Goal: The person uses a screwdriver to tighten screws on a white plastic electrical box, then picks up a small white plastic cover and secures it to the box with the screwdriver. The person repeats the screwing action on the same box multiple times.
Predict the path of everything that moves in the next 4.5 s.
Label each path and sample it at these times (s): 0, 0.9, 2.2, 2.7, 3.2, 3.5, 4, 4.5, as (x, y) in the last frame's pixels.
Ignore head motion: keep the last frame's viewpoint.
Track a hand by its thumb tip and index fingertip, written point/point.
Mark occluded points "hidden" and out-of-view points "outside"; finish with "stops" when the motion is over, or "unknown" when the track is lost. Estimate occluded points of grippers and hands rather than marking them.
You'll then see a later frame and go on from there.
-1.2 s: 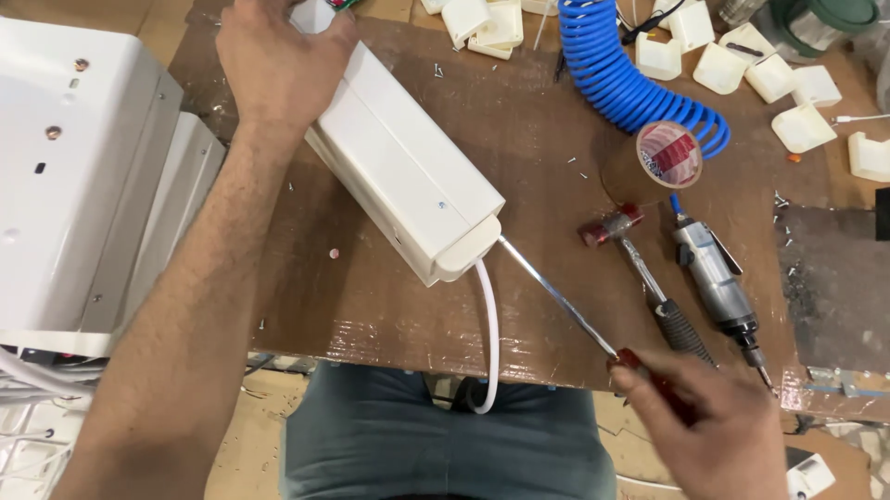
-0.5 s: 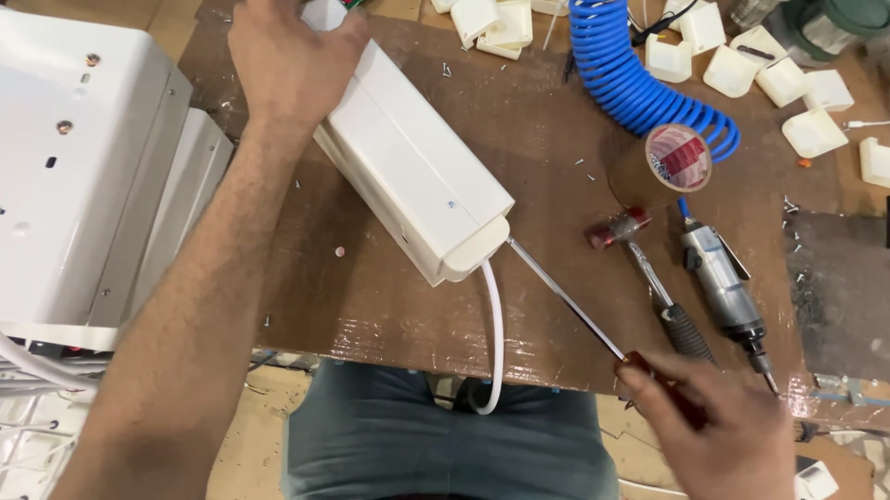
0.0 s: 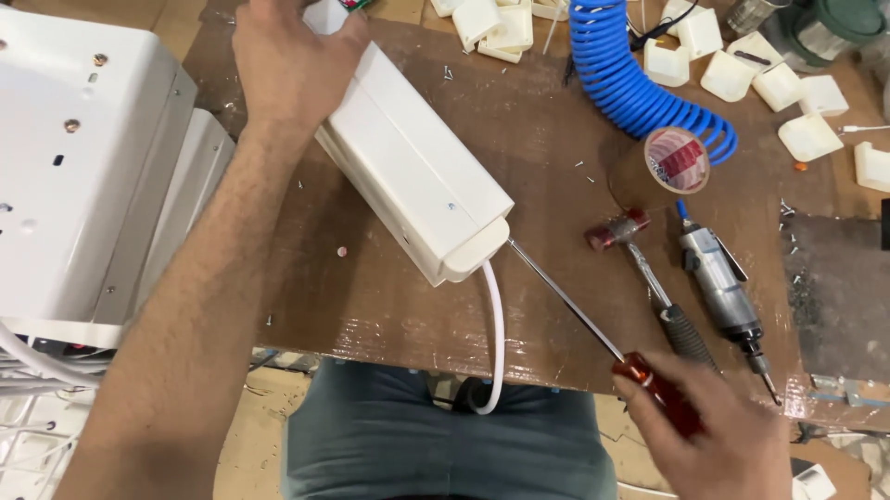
red-handled screwdriver: (612, 349) (610, 346) (603, 342) (606, 342) (605, 352) (602, 346) (602, 339) (589, 302)
left hand: (356, 22)/outside (357, 27)/(320, 2) (347, 27)/outside (356, 23)/(317, 1) (346, 28)/(320, 1) (346, 25)/(322, 4) (352, 30)/outside (335, 17)/outside
right hand: (628, 387)/(647, 355) (629, 386)/(653, 357) (621, 381)/(642, 344) (622, 376)/(631, 357) (640, 363)/(618, 377) (619, 381)/(647, 354) (632, 368)/(628, 358) (600, 328)/(624, 319)

